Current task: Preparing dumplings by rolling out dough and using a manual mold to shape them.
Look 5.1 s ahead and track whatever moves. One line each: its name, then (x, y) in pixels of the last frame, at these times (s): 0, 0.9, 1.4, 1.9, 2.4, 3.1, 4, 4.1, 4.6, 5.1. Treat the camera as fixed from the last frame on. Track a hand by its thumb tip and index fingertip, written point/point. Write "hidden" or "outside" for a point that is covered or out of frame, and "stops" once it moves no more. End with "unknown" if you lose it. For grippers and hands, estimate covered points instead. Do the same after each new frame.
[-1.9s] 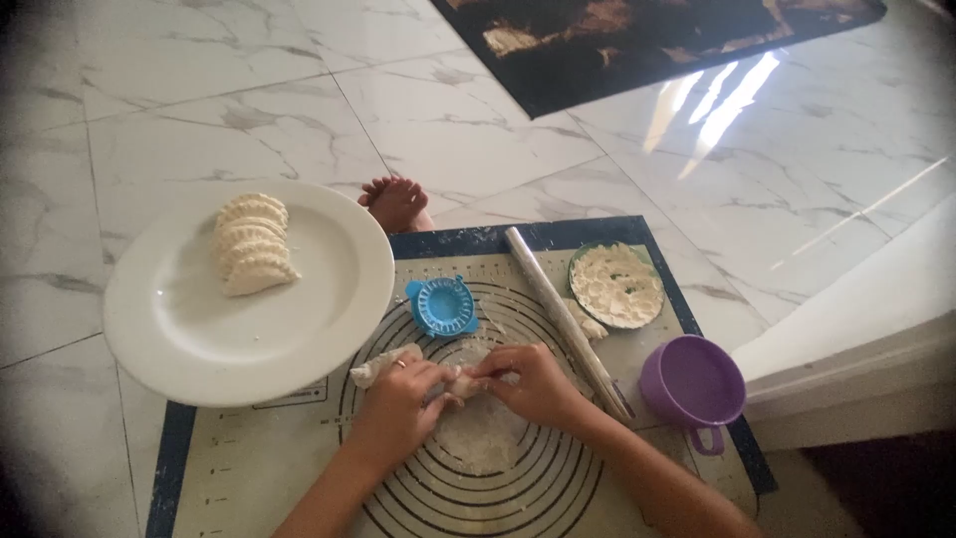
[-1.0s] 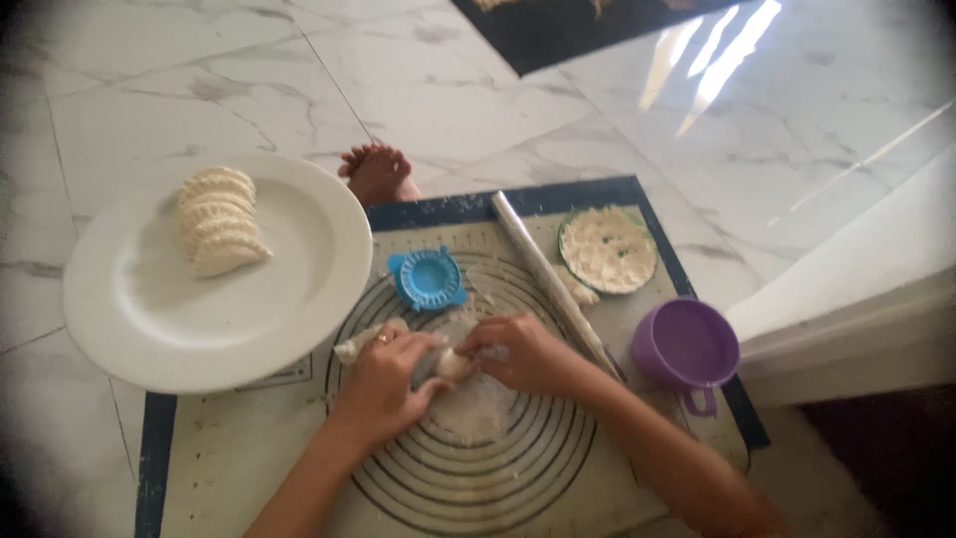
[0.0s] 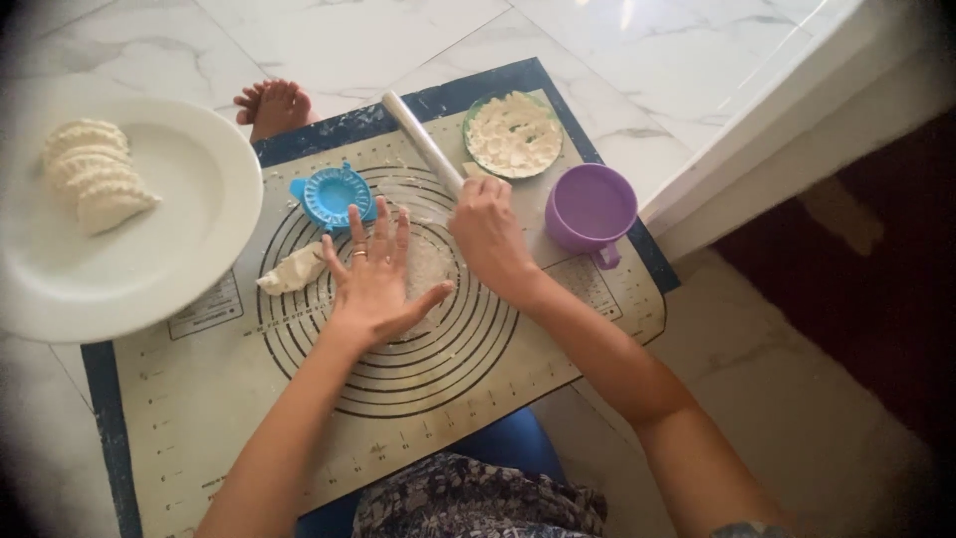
steel rolling pin: (451, 179) (410, 172) (418, 187) (402, 182) (346, 274) (381, 323) (379, 321) (381, 320) (366, 319) (369, 324)
left hand: (452, 285)/(404, 216) (444, 256)/(427, 207) (409, 275)/(408, 237) (392, 320)/(387, 298) (350, 309)/(325, 284) (388, 309)/(330, 253) (391, 293)/(327, 229) (394, 295)/(342, 229) (377, 293)/(305, 245) (405, 327)/(320, 258)
right hand: (463, 213)/(469, 197) (446, 225)/(451, 190) (453, 240)/(464, 206) (449, 246)/(458, 208) (443, 295)/(428, 273) (411, 331)/(403, 263) (403, 281)/(414, 215) (404, 281)/(416, 214) (398, 284)/(414, 211) (409, 296)/(428, 220)

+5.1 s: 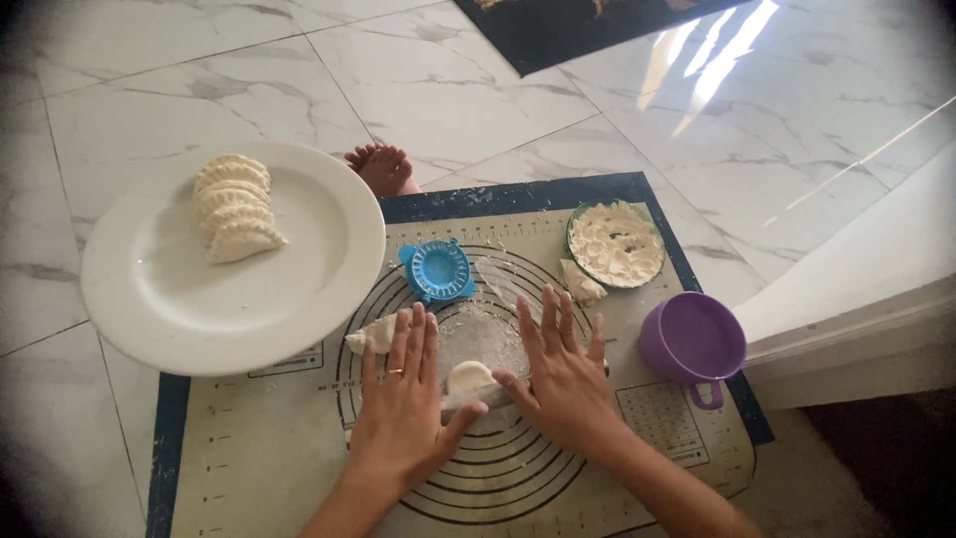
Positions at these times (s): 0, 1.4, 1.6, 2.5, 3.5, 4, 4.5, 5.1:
steel rolling pin: (478, 399) (461, 390) (462, 393) (483, 385) (476, 380) (485, 415) (444, 426) (426, 401)
left hand: (487, 398)/(426, 318) (443, 398)/(393, 332) (444, 383)/(392, 315) (469, 398)/(415, 326) (487, 356)/(426, 283) (488, 421)/(423, 348) (462, 399)/(399, 335) (449, 360)/(387, 296)
right hand: (501, 369)/(532, 297) (493, 362)/(509, 297) (491, 348)/(504, 286) (503, 353)/(512, 296) (488, 321)/(512, 262) (530, 425)/(529, 354) (500, 419)/(498, 393) (473, 335)/(504, 276)

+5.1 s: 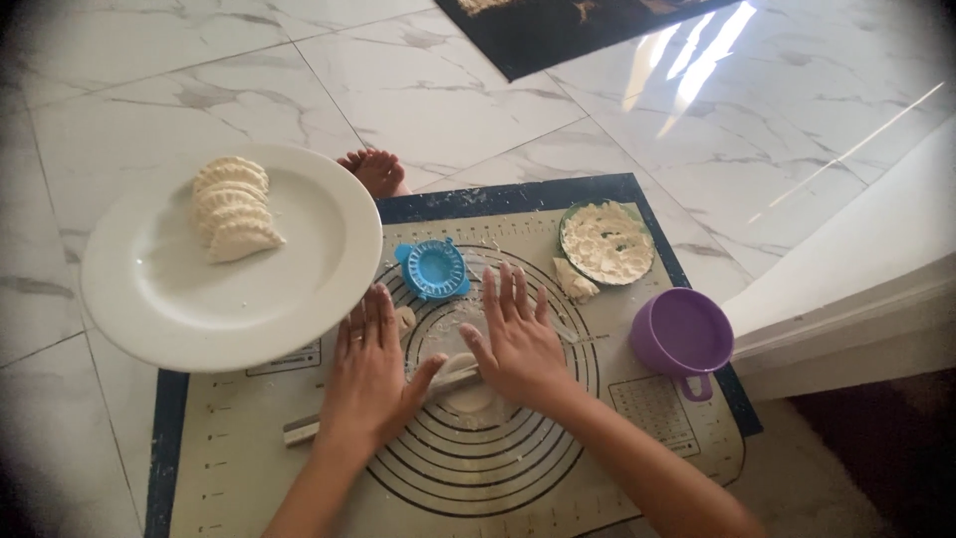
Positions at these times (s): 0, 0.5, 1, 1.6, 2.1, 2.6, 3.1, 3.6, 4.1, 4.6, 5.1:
steel rolling pin: (421, 392) (420, 398) (419, 398) (426, 401) (425, 403) (425, 380) (436, 404) (527, 315) (535, 272) stops
left hand: (443, 351)/(380, 289) (455, 370)/(382, 299) (453, 365)/(382, 299) (460, 371)/(393, 300) (461, 390)/(392, 323) (455, 343)/(392, 284) (468, 395)/(401, 324) (460, 370)/(450, 354) (471, 372)/(455, 349) (472, 379)/(464, 353) (481, 387)/(465, 354)
right hand: (466, 325)/(495, 267) (465, 334)/(493, 276) (470, 332)/(498, 276) (467, 336)/(497, 279) (484, 359)/(512, 301) (463, 313)/(490, 258) (488, 404)/(496, 358) (578, 362)/(583, 340) (561, 306)/(581, 296) (571, 313)/(571, 286) (543, 311)/(547, 296)

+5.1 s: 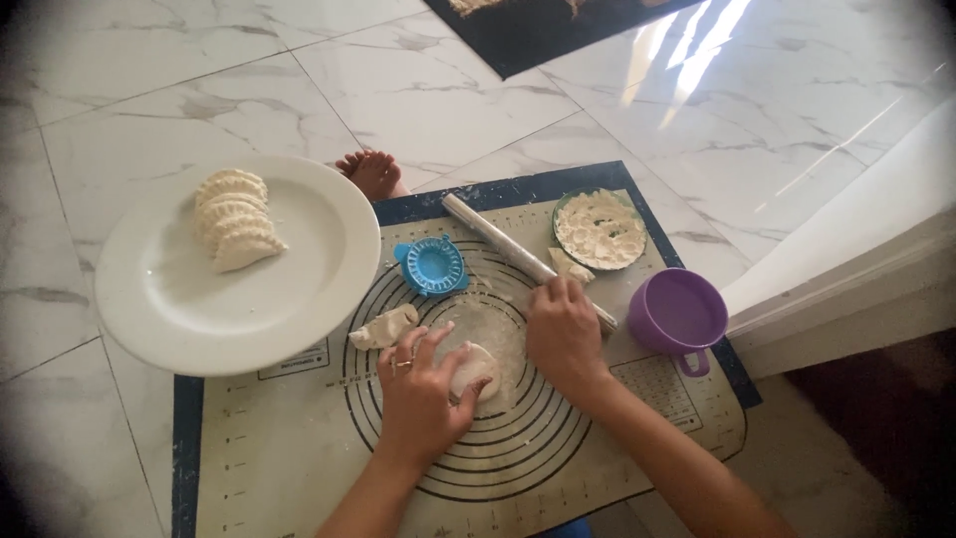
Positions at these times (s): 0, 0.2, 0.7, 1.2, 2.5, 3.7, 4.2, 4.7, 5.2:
small round piece of dough: (472, 374) (468, 375) (469, 378) (464, 378) (482, 345) (467, 349) stops
steel rolling pin: (530, 263) (525, 263) (525, 263) (525, 263) (526, 266) (477, 370) (471, 354) (469, 342) (474, 368)
clear plastic knife: (517, 296) (522, 326) (513, 351) (513, 347) (526, 376) stops
left hand: (482, 382)/(465, 350) (464, 370)/(437, 336) (477, 401)/(440, 333) (477, 401)/(448, 334) (472, 353)/(465, 334) (453, 343)/(408, 282) (457, 320)/(416, 261) (455, 305)/(421, 254) (472, 358)/(418, 291)
right hand: (542, 306)/(545, 291) (542, 330)/(544, 335) (536, 358)/(532, 355) (527, 353)/(525, 352) (542, 296)/(552, 264) (531, 378)/(521, 354) (495, 324)/(499, 269) (481, 301)/(497, 246) (507, 343)/(516, 284)

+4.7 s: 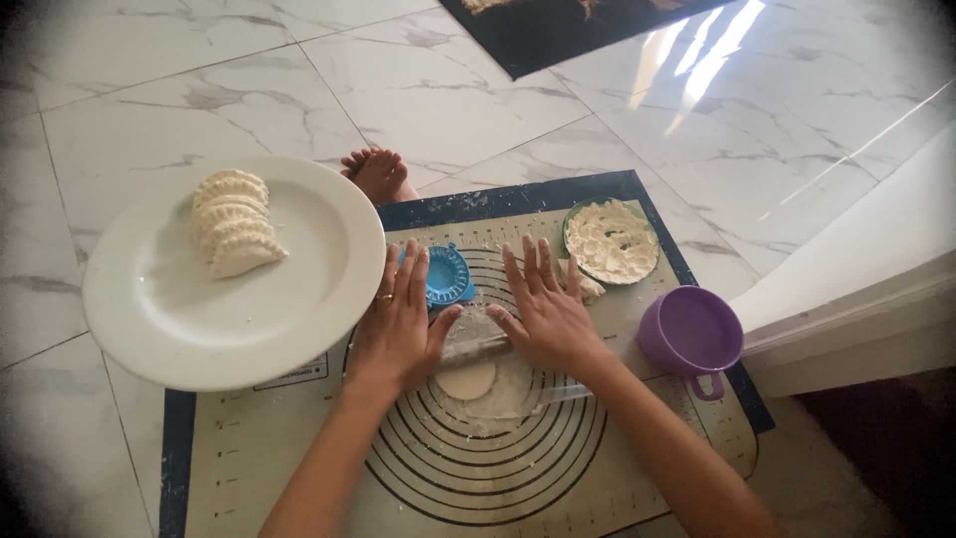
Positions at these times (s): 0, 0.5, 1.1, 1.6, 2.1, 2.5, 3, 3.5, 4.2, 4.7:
steel rolling pin: (474, 350) (479, 378) (474, 339) (465, 343) (468, 337) (470, 334) (474, 343) (477, 361) (484, 286) (467, 284)
left hand: (460, 310)/(424, 255) (476, 365)/(422, 295) (461, 302)/(412, 242) (467, 335)/(406, 269) (464, 302)/(400, 246) (460, 320)/(398, 264) (464, 312)/(410, 249) (478, 360)/(422, 288) (455, 335)/(450, 330) (439, 346)/(455, 337)
right hand: (487, 306)/(504, 248) (514, 351)/(524, 290) (483, 296)/(503, 244) (485, 319)/(505, 260) (482, 292)/(499, 243) (487, 307)/(506, 256) (483, 295)/(490, 238) (501, 343)/(515, 278) (561, 336)/(566, 315) (549, 386)/(546, 368)

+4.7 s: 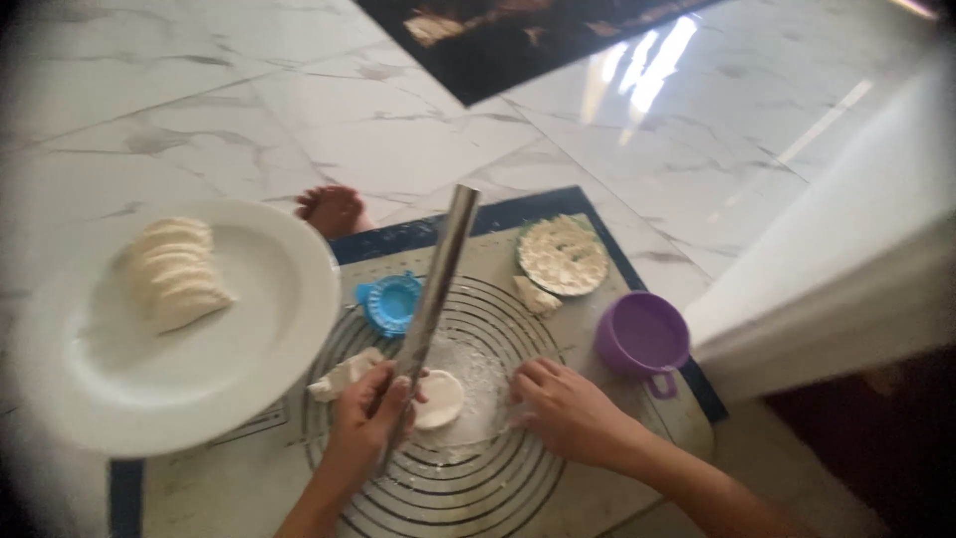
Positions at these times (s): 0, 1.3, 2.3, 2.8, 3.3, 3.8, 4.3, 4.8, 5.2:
steel rolling pin: (427, 321) (422, 326) (423, 310) (420, 298) (424, 302) (422, 300) (433, 297) (427, 297) (426, 292)
clear plastic knife: (508, 420) (731, 308) (476, 288) (448, 338) (438, 348) (459, 269) (463, 350) (453, 359) (470, 287)
left hand: (403, 387)/(421, 375) (409, 394)/(410, 359) (415, 408)/(402, 357) (411, 390)/(398, 351) (410, 394)/(399, 349) (412, 392)/(399, 350) stops
right hand: (519, 417)/(516, 399) (717, 304)/(723, 300) (461, 281)/(468, 292) (435, 327)/(446, 342) (431, 341)/(438, 358) (458, 259)/(465, 280) (425, 347)/(446, 359) (430, 357)/(453, 370) (460, 276)/(473, 296)

